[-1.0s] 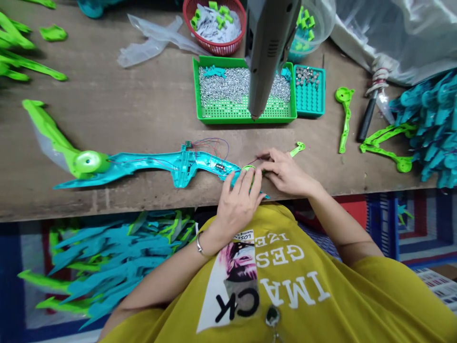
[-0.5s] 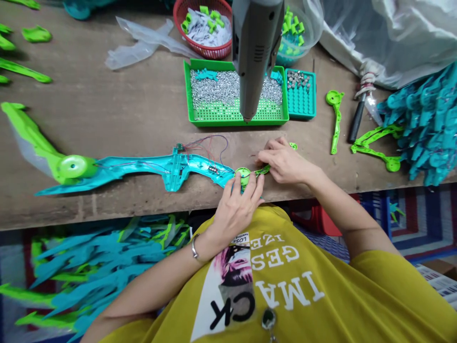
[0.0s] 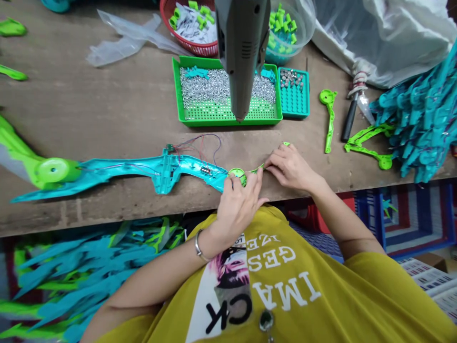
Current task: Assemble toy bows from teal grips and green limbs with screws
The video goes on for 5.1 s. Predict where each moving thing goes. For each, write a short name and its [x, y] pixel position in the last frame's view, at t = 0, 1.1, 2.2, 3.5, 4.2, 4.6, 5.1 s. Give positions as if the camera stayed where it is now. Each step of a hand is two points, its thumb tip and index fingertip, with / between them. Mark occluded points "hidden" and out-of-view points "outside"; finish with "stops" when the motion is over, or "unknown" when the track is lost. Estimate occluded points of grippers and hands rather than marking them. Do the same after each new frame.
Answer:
right hand: [267, 167]/[266, 169] [278, 161]/[276, 164] [278, 160]/[275, 158] [279, 156]/[278, 154] [280, 160]/[275, 155] [280, 160]/[272, 154] [282, 160]/[277, 155]

